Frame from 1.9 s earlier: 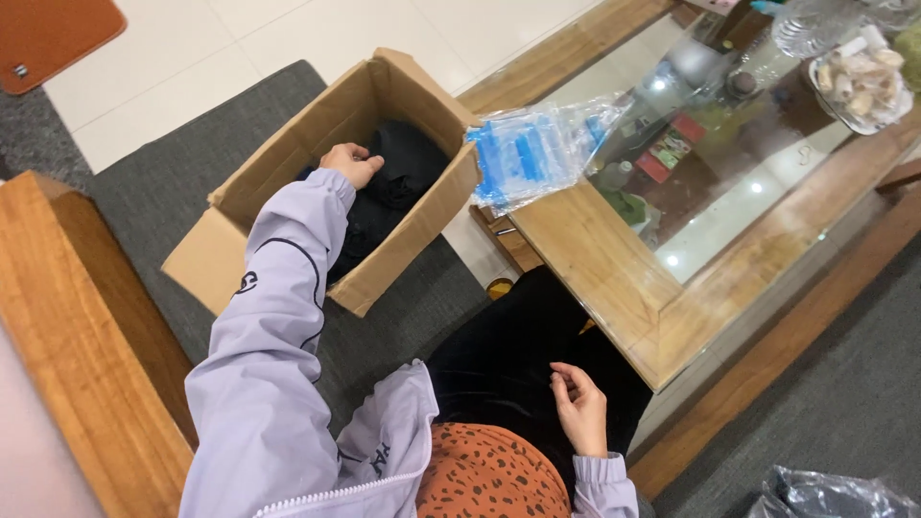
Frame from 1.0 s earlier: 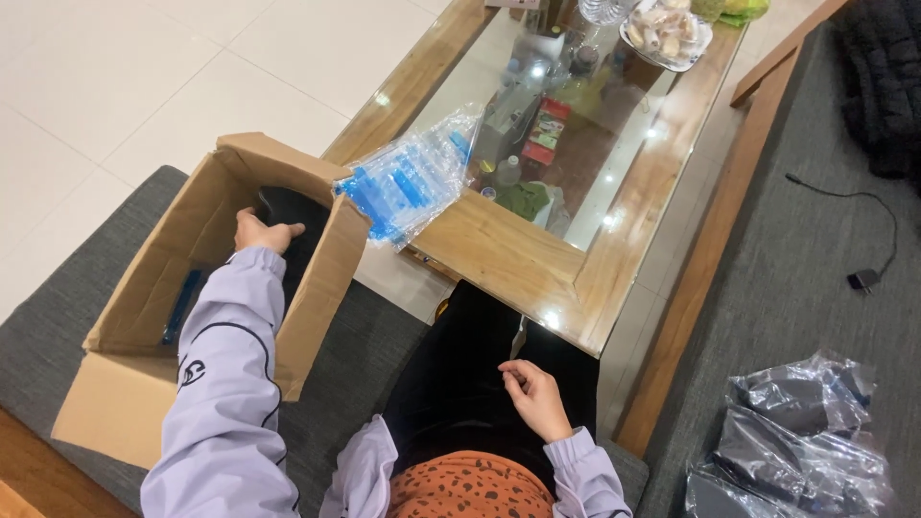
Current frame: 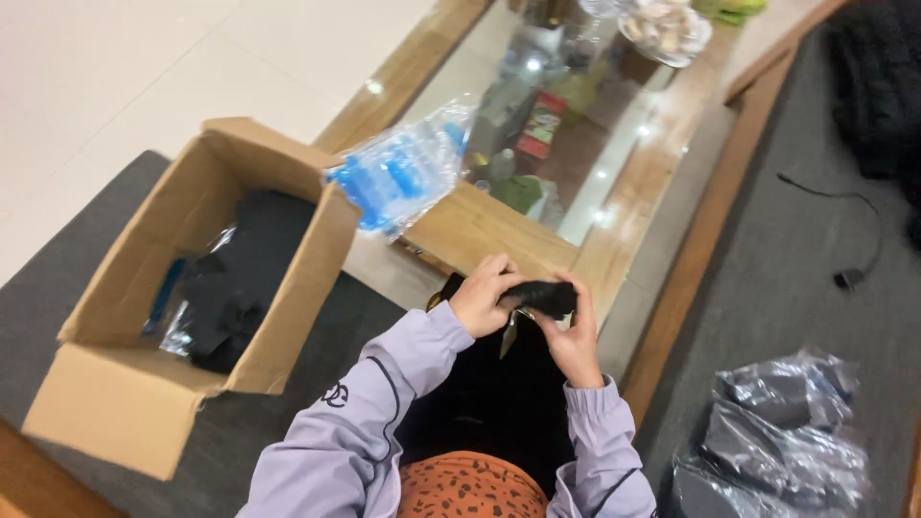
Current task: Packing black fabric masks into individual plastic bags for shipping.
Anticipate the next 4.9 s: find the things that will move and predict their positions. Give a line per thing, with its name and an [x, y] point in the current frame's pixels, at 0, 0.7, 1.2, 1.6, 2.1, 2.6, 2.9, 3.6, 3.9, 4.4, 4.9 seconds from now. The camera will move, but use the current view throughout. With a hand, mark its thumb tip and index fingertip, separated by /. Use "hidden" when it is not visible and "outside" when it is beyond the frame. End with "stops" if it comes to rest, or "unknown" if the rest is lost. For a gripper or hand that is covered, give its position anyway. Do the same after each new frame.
stack of black fabric masks: [540, 298] [538, 275] [545, 269] [507, 295] [485, 294] [488, 293] [477, 295] [480, 291] [482, 290] [507, 298] [486, 294]
black fabric mask: hidden hidden hidden hidden hidden hidden [514, 278] [567, 286] [566, 284] [572, 289] [572, 289]
left hand: [521, 302]/[530, 288] [529, 294]/[567, 246] [534, 311]/[519, 269] [528, 313]/[508, 291] [500, 309]/[475, 293] [496, 311]/[477, 293] [502, 316]/[484, 290] [487, 315]/[476, 293] [490, 316]/[478, 291] [501, 325]/[490, 299] [485, 306]/[480, 284]
right hand: [528, 310]/[561, 272] [550, 293]/[570, 271] [555, 286]/[578, 263] [530, 305]/[539, 292] [515, 317]/[535, 285] [512, 314]/[508, 307] [527, 304]/[528, 298] [572, 307]/[595, 293] [562, 308]/[571, 292] [519, 310]/[552, 280] [497, 309]/[526, 281]

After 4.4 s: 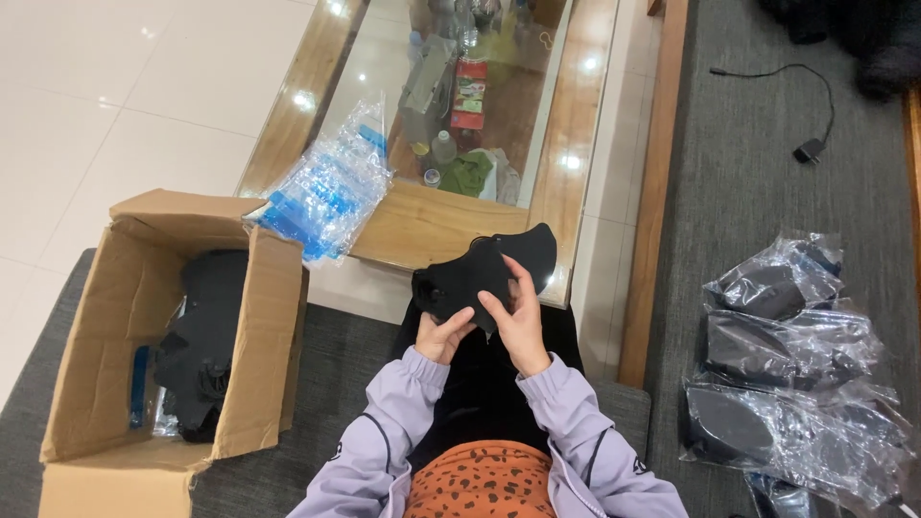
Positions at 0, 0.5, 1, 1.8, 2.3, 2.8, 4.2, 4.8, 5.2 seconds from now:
stack of black fabric masks: [463, 286] [445, 287] [442, 287] [437, 289] [438, 286] [439, 285] [450, 287] [441, 291] [441, 291]
black fabric mask: hidden hidden hidden [462, 272] [527, 254] [525, 252] [531, 258] stops
left hand: [476, 311]/[461, 288] [456, 297]/[448, 276] [464, 295]/[444, 282] [466, 298]/[443, 278] [449, 292]/[442, 278] [453, 292]/[445, 276] [468, 298]/[453, 284] stops
right hand: [481, 293]/[506, 253] [462, 298]/[484, 261] [473, 303]/[484, 266] [484, 291]/[483, 283] [541, 271]/[543, 271] [530, 277]/[547, 261] [481, 303]/[492, 264] [475, 298]/[477, 294] [482, 298]/[477, 291]

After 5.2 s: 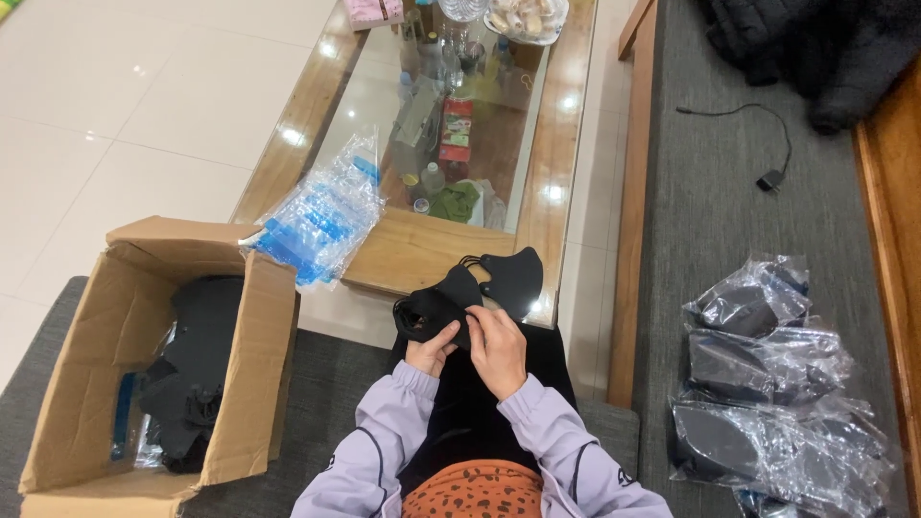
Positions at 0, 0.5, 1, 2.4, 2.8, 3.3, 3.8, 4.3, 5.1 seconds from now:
black fabric mask: [458, 294] [495, 280] [512, 277] [516, 276] [516, 276] [516, 276] [516, 276] hidden hidden
black fabric mask: hidden hidden hidden hidden hidden [461, 291] [459, 294] [500, 277] [512, 276]
right hand: [473, 318]/[468, 311] [512, 294]/[515, 296] [531, 286]/[540, 284] [473, 318]/[482, 282] [474, 319]/[475, 290] [468, 321]/[468, 314] [478, 311]/[479, 304] [516, 290]/[519, 285] [527, 291]/[550, 273]

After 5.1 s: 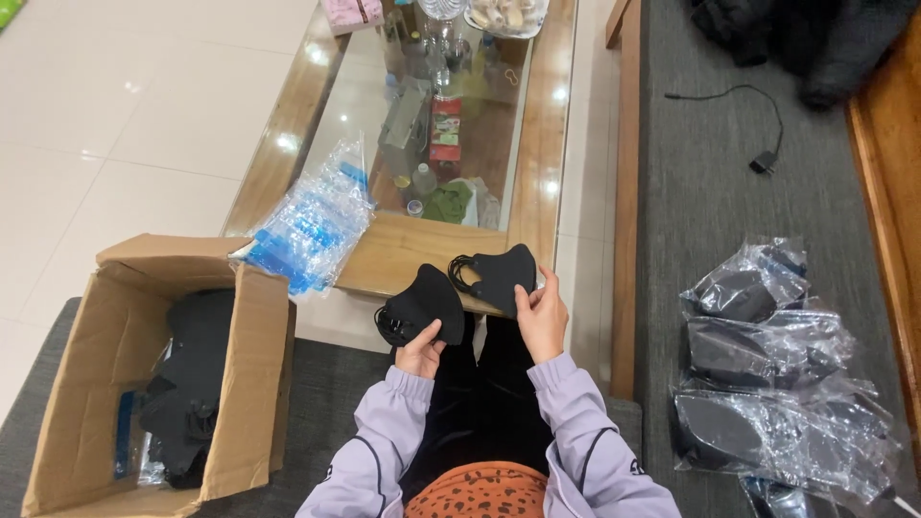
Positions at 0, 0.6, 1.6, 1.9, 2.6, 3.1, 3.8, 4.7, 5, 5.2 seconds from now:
black fabric mask: hidden hidden hidden [450, 297] [461, 304] [489, 277] [502, 278] stops
left hand: [442, 321]/[430, 313] [443, 325]/[430, 319] [458, 325]/[440, 311] [461, 327]/[444, 313] [455, 324]/[437, 313] [439, 319]/[430, 312] [440, 319]/[426, 312] [453, 325]/[434, 319] stops
right hand: [520, 291]/[542, 272] [511, 294]/[523, 280] [466, 320]/[468, 293] [458, 324]/[461, 320] [486, 303]/[485, 295] [510, 289]/[513, 284] [523, 286]/[531, 278] [492, 303]/[488, 288] [459, 325]/[466, 290] [459, 326]/[467, 291]

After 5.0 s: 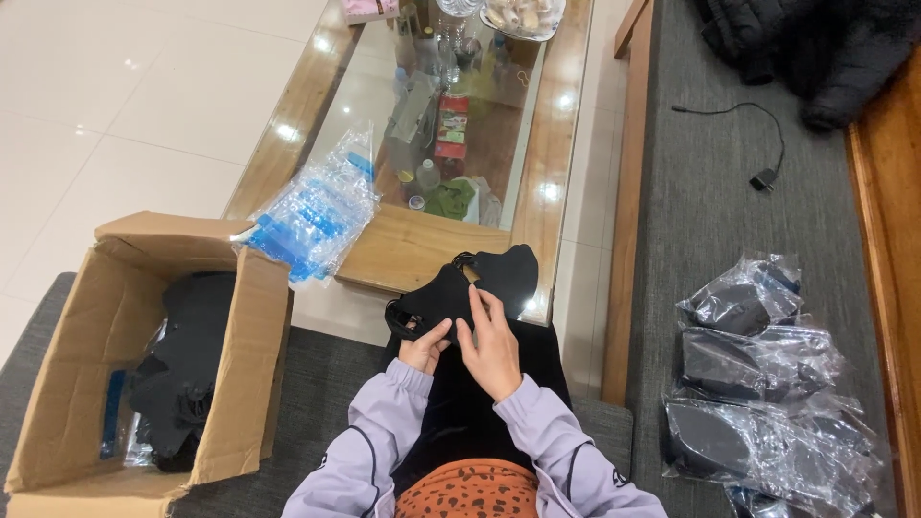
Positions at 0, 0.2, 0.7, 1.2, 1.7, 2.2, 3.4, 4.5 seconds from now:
black fabric mask: hidden hidden [453, 291] [454, 296] [504, 274] stops
right hand: [462, 321]/[471, 287] [462, 322]/[472, 288] [461, 323]/[462, 314] [477, 308]/[471, 302] [520, 289]/[530, 278] [513, 292]/[526, 274] [461, 319]/[476, 286] [470, 314]/[470, 305]

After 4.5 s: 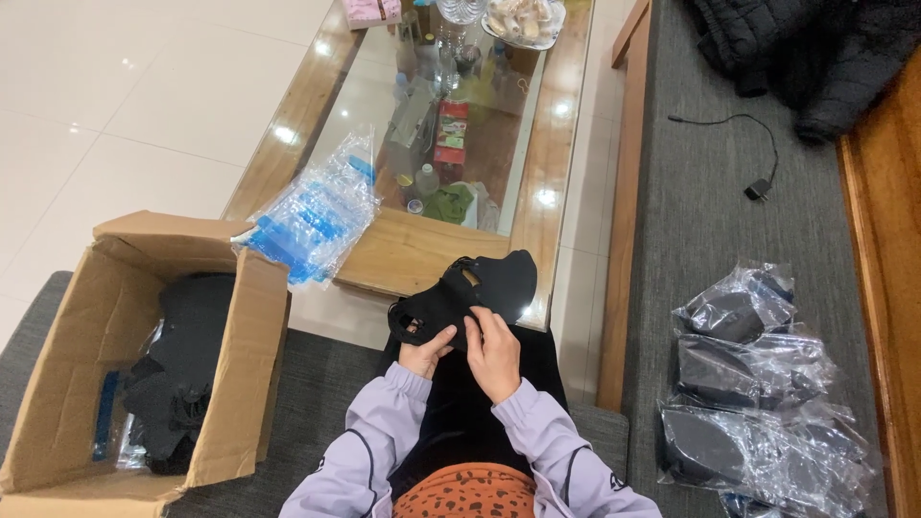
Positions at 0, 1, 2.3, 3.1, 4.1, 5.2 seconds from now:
black fabric mask: [455, 296] [502, 284] [510, 279] [510, 279] [510, 279] hidden
black fabric mask: hidden hidden hidden hidden [455, 299] [503, 284]
left hand: [457, 324]/[443, 310] [441, 321]/[423, 317] [452, 321]/[442, 313] [460, 322]/[448, 320] [454, 326]/[444, 310] [444, 321]/[425, 316]
right hand: [469, 319]/[469, 310] [518, 295]/[528, 287] [466, 322]/[476, 285] [458, 301]/[462, 268] [467, 322]/[467, 315] [513, 305]/[525, 291]

